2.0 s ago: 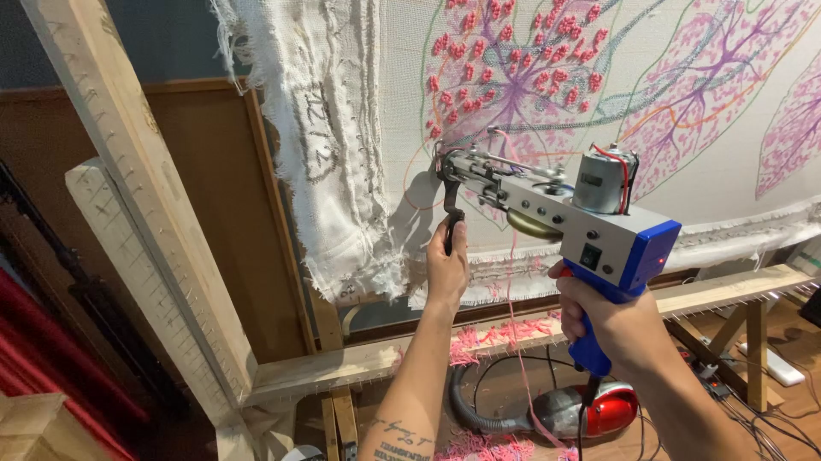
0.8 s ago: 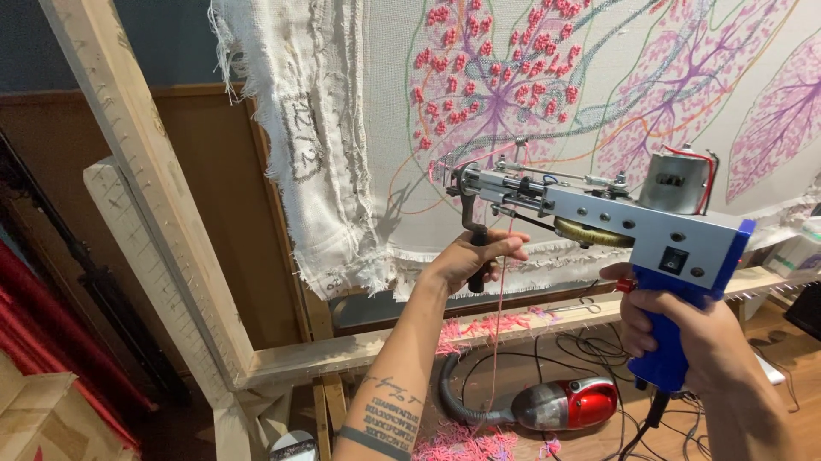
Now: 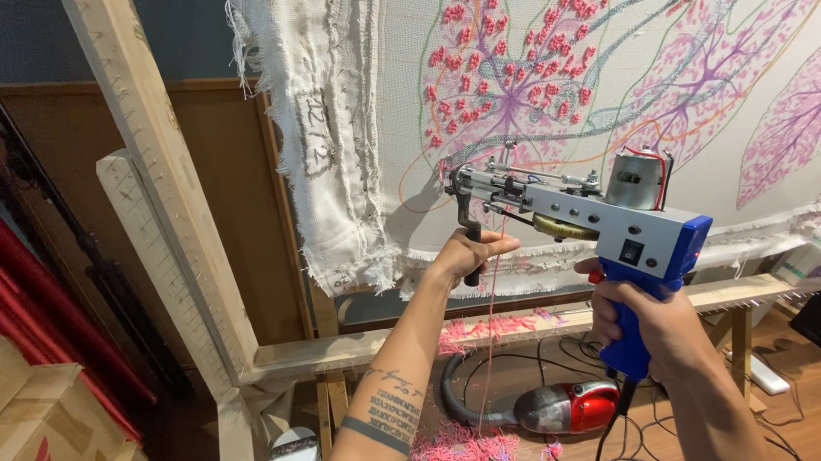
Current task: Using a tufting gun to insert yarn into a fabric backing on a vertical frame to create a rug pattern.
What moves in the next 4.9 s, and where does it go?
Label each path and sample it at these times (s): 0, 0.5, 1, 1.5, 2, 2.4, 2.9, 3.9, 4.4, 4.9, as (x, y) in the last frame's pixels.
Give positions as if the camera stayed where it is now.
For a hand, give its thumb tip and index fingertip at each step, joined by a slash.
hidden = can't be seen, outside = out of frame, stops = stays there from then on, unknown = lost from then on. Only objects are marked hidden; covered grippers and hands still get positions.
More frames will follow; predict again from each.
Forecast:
blue and silver tufting gun: (614, 228) (597, 231) (563, 224) (583, 222) (652, 234) (633, 232) (620, 226) (564, 206) (629, 220) (662, 241)
left hand: (517, 245)/(512, 247) (509, 236)/(505, 233) (494, 216)/(487, 214) (499, 221)/(497, 214) (523, 237)/(525, 239) (518, 249)/(515, 253) (514, 245)/(508, 245) (495, 211)/(487, 204) (511, 223)/(513, 231) (538, 244)/(535, 248)
right hand: (600, 290)/(582, 268) (587, 292)/(569, 266) (555, 275)/(551, 271) (576, 280)/(561, 252) (646, 300)/(622, 267) (631, 301)/(608, 272) (610, 288)/(591, 266) (558, 264)/(551, 252) (621, 284)/(598, 253) (664, 306)/(631, 272)

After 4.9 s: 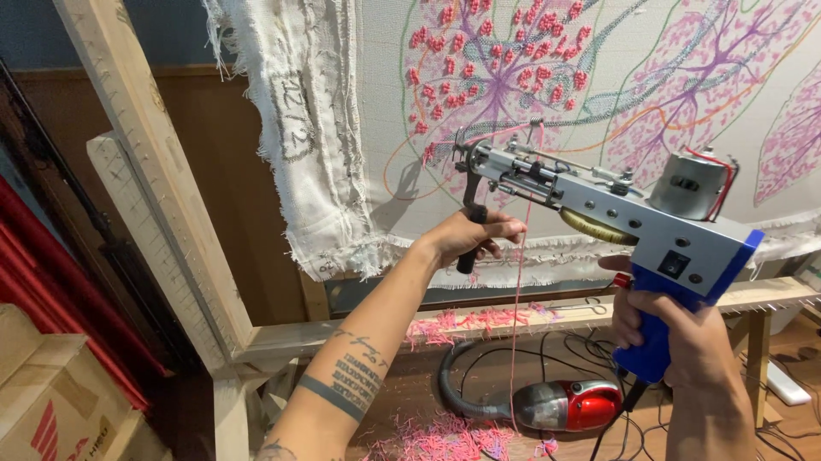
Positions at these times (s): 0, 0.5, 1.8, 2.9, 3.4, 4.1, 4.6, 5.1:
blue and silver tufting gun: (645, 229) (658, 228) (711, 225) (708, 233) (695, 231) (660, 243) (665, 244) (679, 247)
left hand: (518, 229)/(519, 234) (523, 227)/(529, 224) (450, 167)/(428, 171) (440, 158)/(434, 170) (472, 220)/(485, 206) (523, 262)/(523, 266) (502, 285)/(501, 280) (540, 250)/(540, 252)
right hand: (637, 298)/(607, 261) (647, 302)/(620, 262) (694, 302)/(653, 258) (695, 309)/(653, 265) (685, 304)/(642, 266) (668, 312)/(622, 276) (677, 317)/(634, 279) (692, 321)/(652, 271)

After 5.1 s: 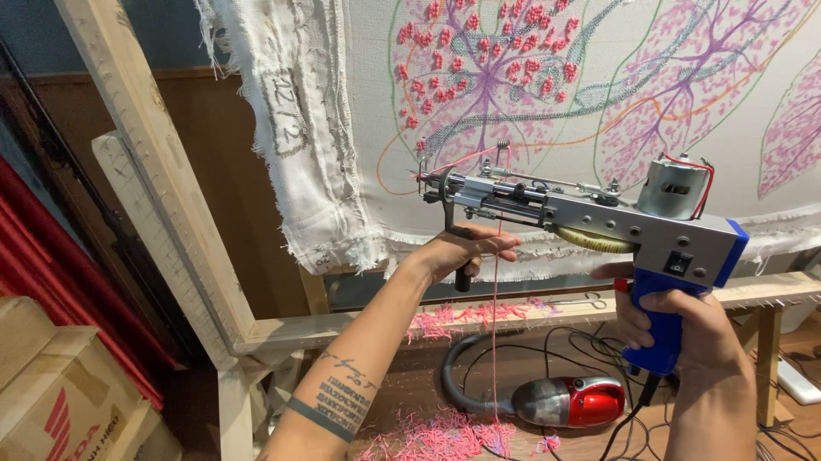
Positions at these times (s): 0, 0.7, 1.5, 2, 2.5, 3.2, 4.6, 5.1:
blue and silver tufting gun: (645, 234) (641, 228) (597, 207) (586, 201) (553, 196) (534, 191) (575, 212) (561, 205)
left hand: (513, 240)/(518, 244) (509, 237)/(515, 241) (482, 215)/(482, 216) (475, 211)/(478, 214) (478, 207)/(470, 205) (468, 195)/(462, 194) (472, 236)/(470, 239) (474, 217)/(476, 221)
right hand: (655, 305)/(619, 259) (645, 298)/(592, 264) (593, 276)/(562, 247) (581, 270)/(552, 242) (534, 259)/(524, 237) (514, 250)/(507, 234) (563, 277)/(539, 246) (544, 266)/(528, 239)

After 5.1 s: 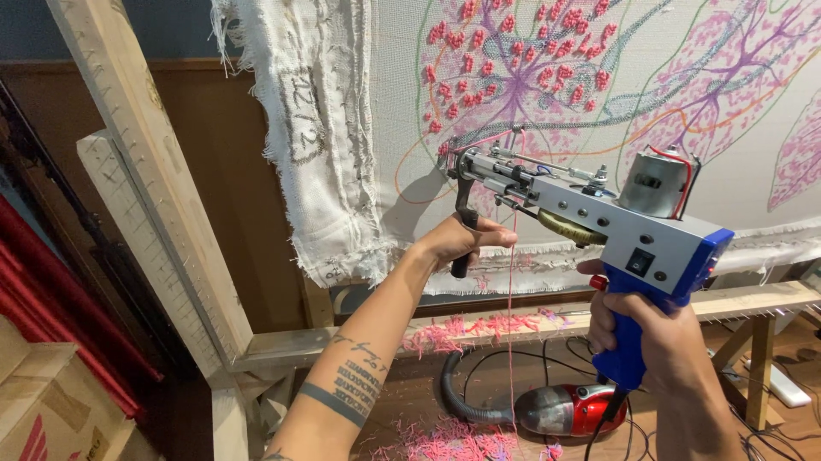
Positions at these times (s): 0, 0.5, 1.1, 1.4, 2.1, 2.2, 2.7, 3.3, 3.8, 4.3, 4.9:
blue and silver tufting gun: (617, 230) (573, 217) (582, 204) (639, 219) (717, 234) (717, 233) (740, 233) (744, 240) (668, 244) (655, 243) (622, 239)
left hand: (513, 237)/(510, 240) (501, 212)/(498, 214) (504, 201)/(500, 194) (495, 221)/(525, 216) (549, 213)/(550, 223) (553, 207)/(542, 218) (453, 162)/(451, 152) (482, 196)/(467, 193) (537, 220)/(535, 225) (537, 231)/(536, 237) (528, 217)/(525, 225)
right hand: (607, 300)/(585, 267) (564, 285)/(554, 260) (565, 271)/(557, 253) (629, 294)/(600, 256) (706, 314)/(660, 266) (705, 311)/(658, 264) (719, 312)/(674, 266) (725, 324)/(674, 274) (672, 323)/(629, 281) (662, 321)/(624, 278) (619, 311)/(596, 274)

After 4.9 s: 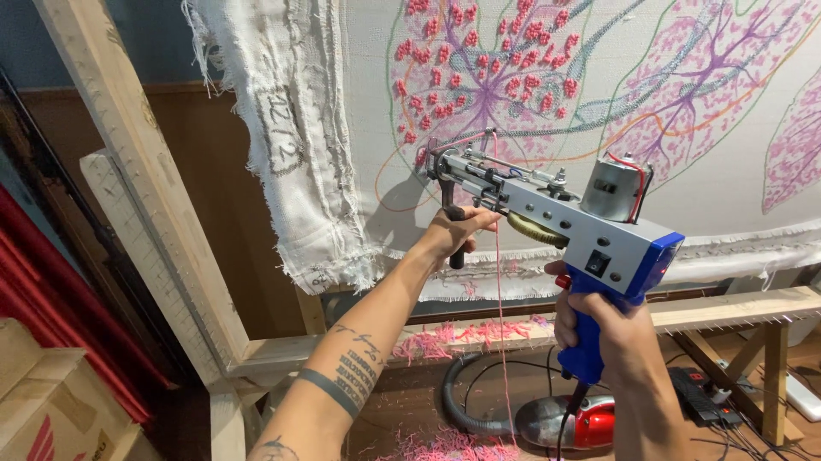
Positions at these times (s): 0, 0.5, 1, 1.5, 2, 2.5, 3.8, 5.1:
blue and silver tufting gun: (581, 234) (542, 210) (575, 205) (639, 220) (611, 217) (567, 202) (637, 212) (617, 216)
left hand: (496, 217)/(497, 225) (483, 199)/(478, 197) (490, 209)/(501, 196) (504, 225)/(515, 229) (497, 248)/(499, 251) (492, 219)/(495, 222) (497, 211)/(515, 222) (497, 229)/(507, 233)
right hand: (572, 303)/(553, 269) (529, 273)/(532, 296) (565, 282)/(558, 243) (633, 305)/(597, 260) (606, 292)/(574, 261) (554, 279)/(538, 251) (628, 294)/(591, 254) (609, 302)/(576, 263)

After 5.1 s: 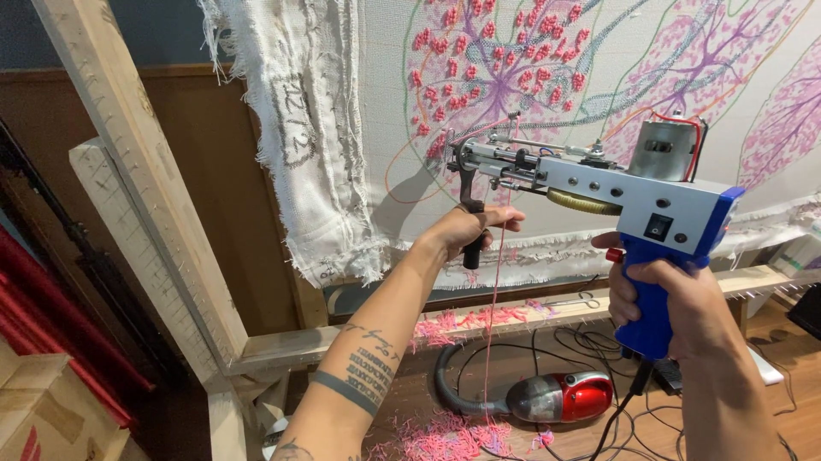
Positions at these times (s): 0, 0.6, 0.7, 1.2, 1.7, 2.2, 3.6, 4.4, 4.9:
blue and silver tufting gun: (635, 199) (595, 194) (579, 192) (568, 182) (585, 176) (666, 198) (561, 181) (597, 185) (665, 199)
left hand: (513, 213)/(520, 217) (504, 204)/(502, 216) (500, 198)/(497, 207) (493, 185)/(490, 185) (485, 192)/(502, 176) (530, 205)/(536, 210) (496, 183)/(493, 184) (507, 190)/(513, 185) (529, 217)/(529, 221)
right hand: (636, 276)/(601, 242) (583, 263)/(566, 239) (568, 262)/(554, 236) (554, 243)/(542, 234) (573, 244)/(557, 218) (662, 275)/(629, 232) (558, 249)/(547, 231) (589, 258)/(568, 221) (663, 277)/(625, 236)

